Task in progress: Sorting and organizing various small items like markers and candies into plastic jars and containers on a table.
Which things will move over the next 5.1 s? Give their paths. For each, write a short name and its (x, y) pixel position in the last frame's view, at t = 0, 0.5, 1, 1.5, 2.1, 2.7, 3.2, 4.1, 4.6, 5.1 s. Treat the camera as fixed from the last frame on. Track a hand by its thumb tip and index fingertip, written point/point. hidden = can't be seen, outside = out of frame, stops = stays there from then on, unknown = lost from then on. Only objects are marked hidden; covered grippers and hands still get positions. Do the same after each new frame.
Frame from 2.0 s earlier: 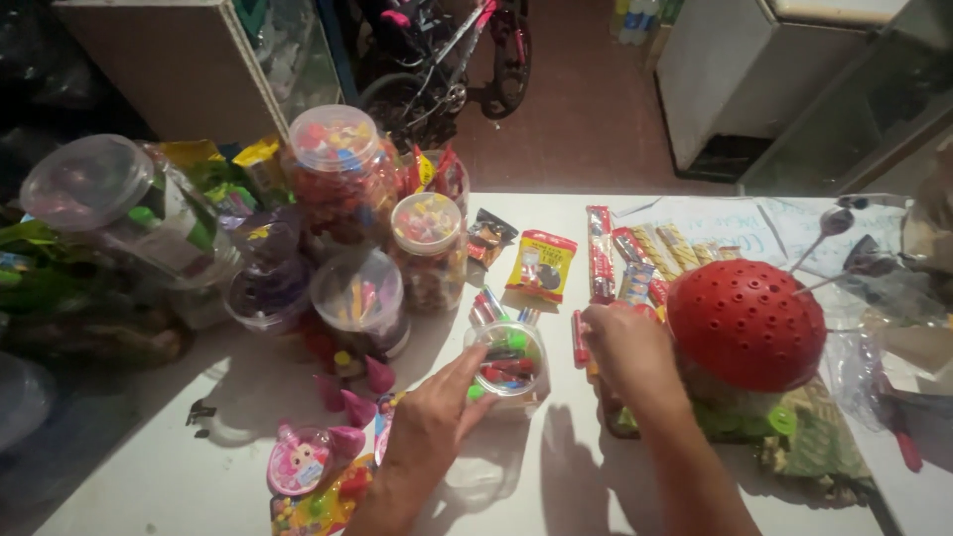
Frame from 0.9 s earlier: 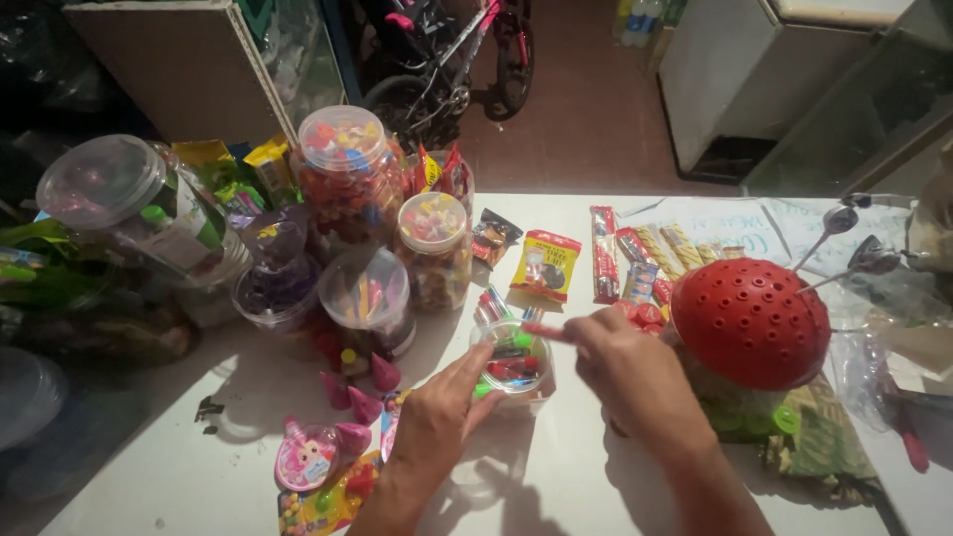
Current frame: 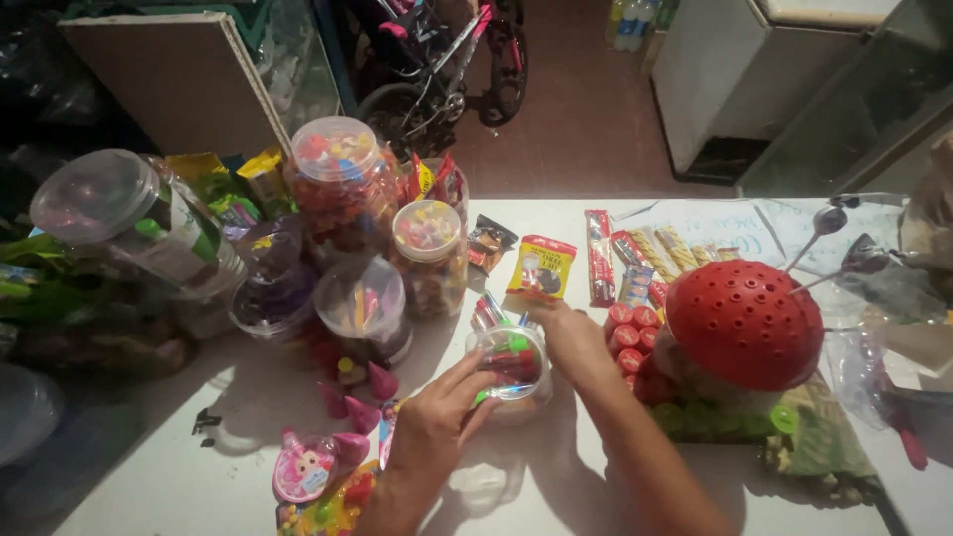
small open clear plastic jar: (511, 371) (511, 371) (511, 371) (506, 380) (500, 367) (507, 375) (510, 371) (516, 362) (514, 367) (535, 371)
green-capped marker tube: hidden hidden hidden hidden hidden (520, 314) (522, 321) (524, 338) (512, 343) (536, 359)
left hand: (496, 399)/(497, 379) (497, 400)/(495, 376) (500, 410)/(488, 354) (499, 416)/(481, 349) (492, 414)/(491, 372) (491, 416)/(483, 394) (495, 411)/(486, 382) (512, 400)/(489, 341) (502, 404)/(487, 342) (494, 367)/(499, 329)
right hand: (536, 326)/(525, 320) (532, 341)/(529, 332) (568, 314)/(567, 302) (492, 369)/(505, 367) (503, 367)/(517, 359) (526, 312)/(522, 305) (525, 331)/(523, 322) (542, 340)/(557, 358) (498, 359)/(518, 359) (563, 394)/(556, 387)

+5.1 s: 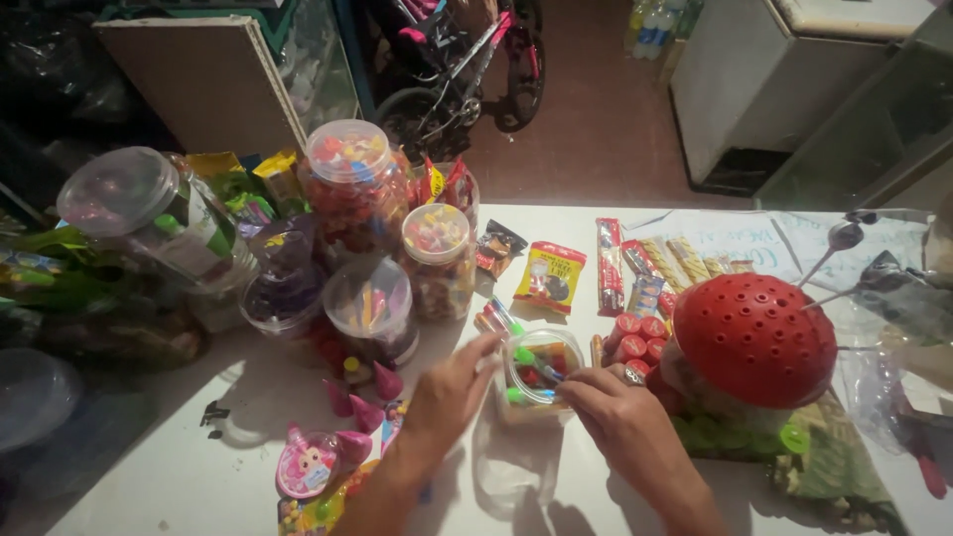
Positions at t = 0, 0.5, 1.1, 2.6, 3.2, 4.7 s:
small bunch of red and orange marker tubes: (496, 320) (503, 316) (529, 308) (519, 315) (510, 325) (560, 360)
left hand: (498, 371)/(504, 334) (489, 332)/(494, 333) (502, 329)/(494, 322) (495, 315)/(507, 308) (501, 327)/(496, 332) (539, 361)/(545, 363)
right hand: (566, 401)/(559, 394) (570, 424)/(570, 407) (553, 448)/(546, 444) (552, 457)/(546, 448) (550, 459)/(545, 451) (546, 462)/(543, 456)

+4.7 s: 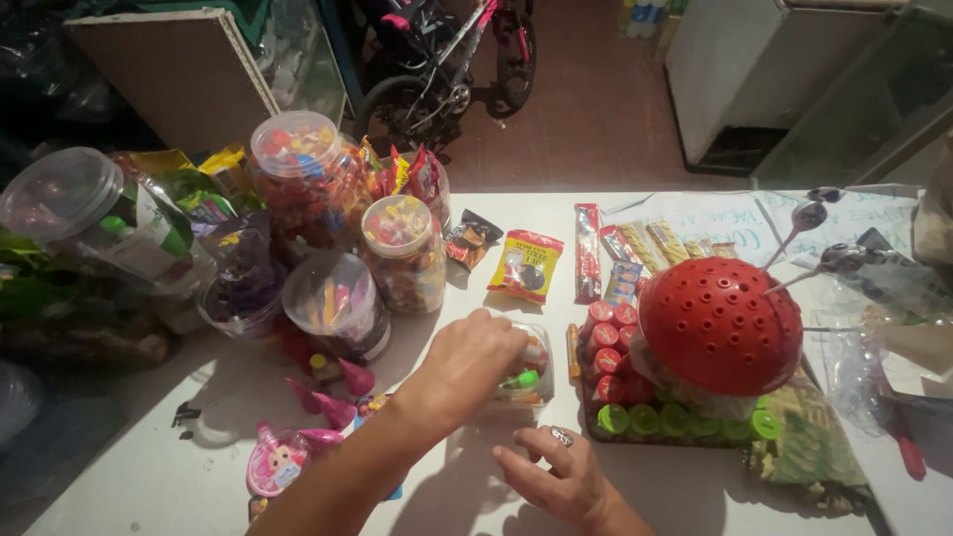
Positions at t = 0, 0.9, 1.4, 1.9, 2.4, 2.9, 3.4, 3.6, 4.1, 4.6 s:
small bunch of red and orange marker tubes: (524, 354) (528, 365) (531, 368) (510, 372) (510, 372) (510, 372) (510, 372) (510, 372) (510, 372) hidden
orange marker-shaped tube: (573, 353) (573, 353) (573, 353) (573, 353) (573, 355) (573, 321) (497, 338) (509, 348) (504, 356) hidden
left hand: (502, 356)/(508, 357) (524, 362)/(519, 367) (525, 355)/(525, 353) (562, 306)/(581, 311) (561, 339)/(576, 331) (546, 314)/(548, 308) (462, 335)/(448, 330) (478, 343)/(464, 344) (473, 342)/(467, 332) (349, 433)/(345, 437)
right hand: (506, 460)/(501, 454) (504, 461)/(500, 456) (513, 474)/(506, 461) (519, 443)/(512, 431) (514, 446)/(511, 437) (514, 453)/(511, 447) (507, 458)/(506, 449) (508, 457)/(504, 447) (511, 456)/(505, 448) (513, 418)/(514, 400)

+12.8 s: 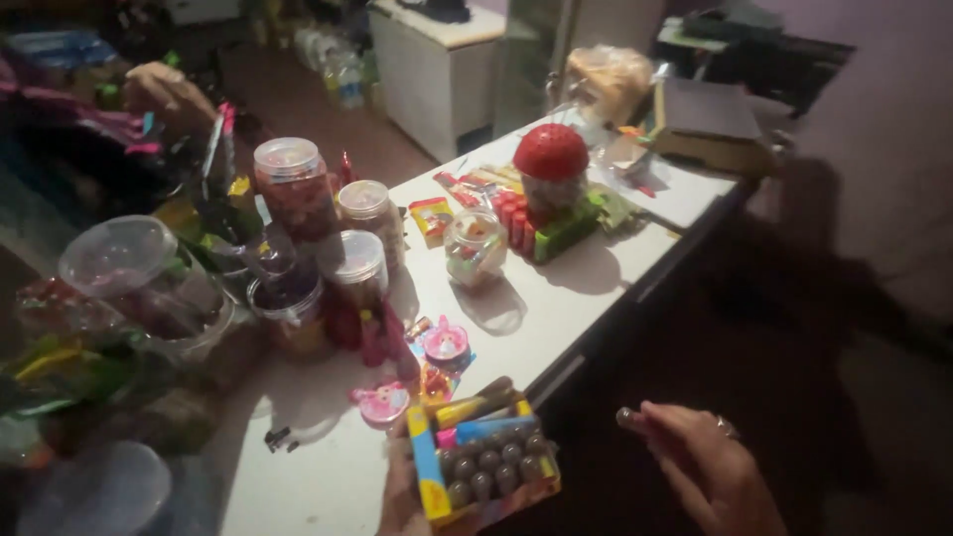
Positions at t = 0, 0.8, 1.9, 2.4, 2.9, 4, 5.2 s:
pink-capped marker tube: (634, 421) (667, 344) (696, 332) (697, 338) (678, 341) (685, 338) (661, 344)
yellow and blue box of marker tubes: (482, 456) (665, 485) stops
left hand: (442, 398)/(535, 410) (698, 495)/(616, 453) (650, 370)/(635, 370) (657, 378)/(644, 379) (652, 366)/(633, 361) (639, 374)/(625, 374) (648, 373)/(638, 390)
right hand: (660, 468)/(652, 424) (675, 357)/(664, 346) (702, 352)/(694, 333) (703, 359)/(696, 340) (685, 361)/(683, 341) (682, 358)/(684, 332) (668, 356)/(662, 342)

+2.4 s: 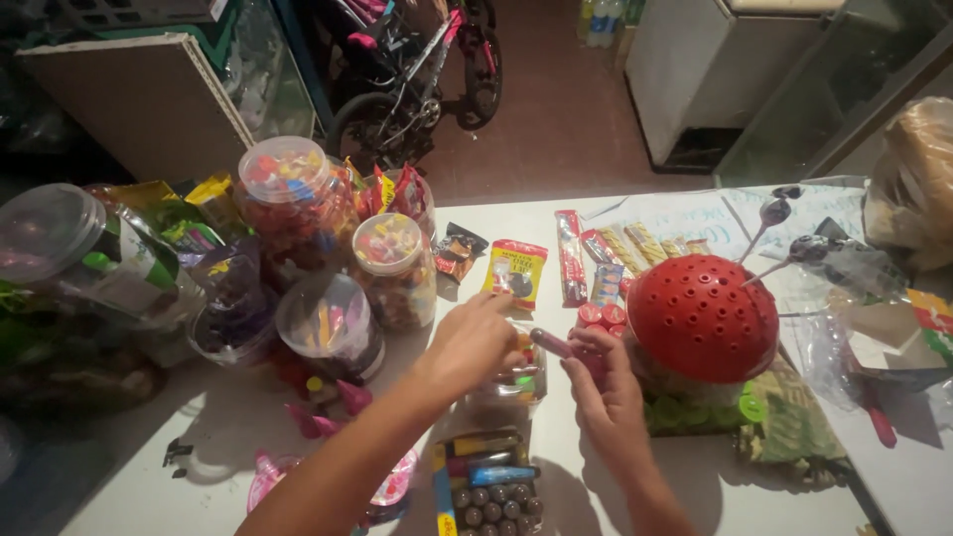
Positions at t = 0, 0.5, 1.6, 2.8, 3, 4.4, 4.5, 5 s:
pink-capped marker tube: (561, 347) (538, 345) (542, 349) (515, 346) (503, 352) (503, 362) stops
left hand: (522, 364)/(510, 359) (514, 355)/(497, 341) (503, 356)/(489, 351) (502, 366)/(494, 377) (501, 371)/(491, 371) (480, 374)/(486, 357) (470, 403)/(475, 386) (460, 474)/(476, 449)
right hand: (568, 367)/(569, 340) (548, 363)/(553, 338) (541, 363)/(552, 332) (529, 353)/(525, 336) (508, 359)/(501, 348) (515, 467)/(509, 452) (502, 524)/(492, 492) (539, 469)/(521, 453)

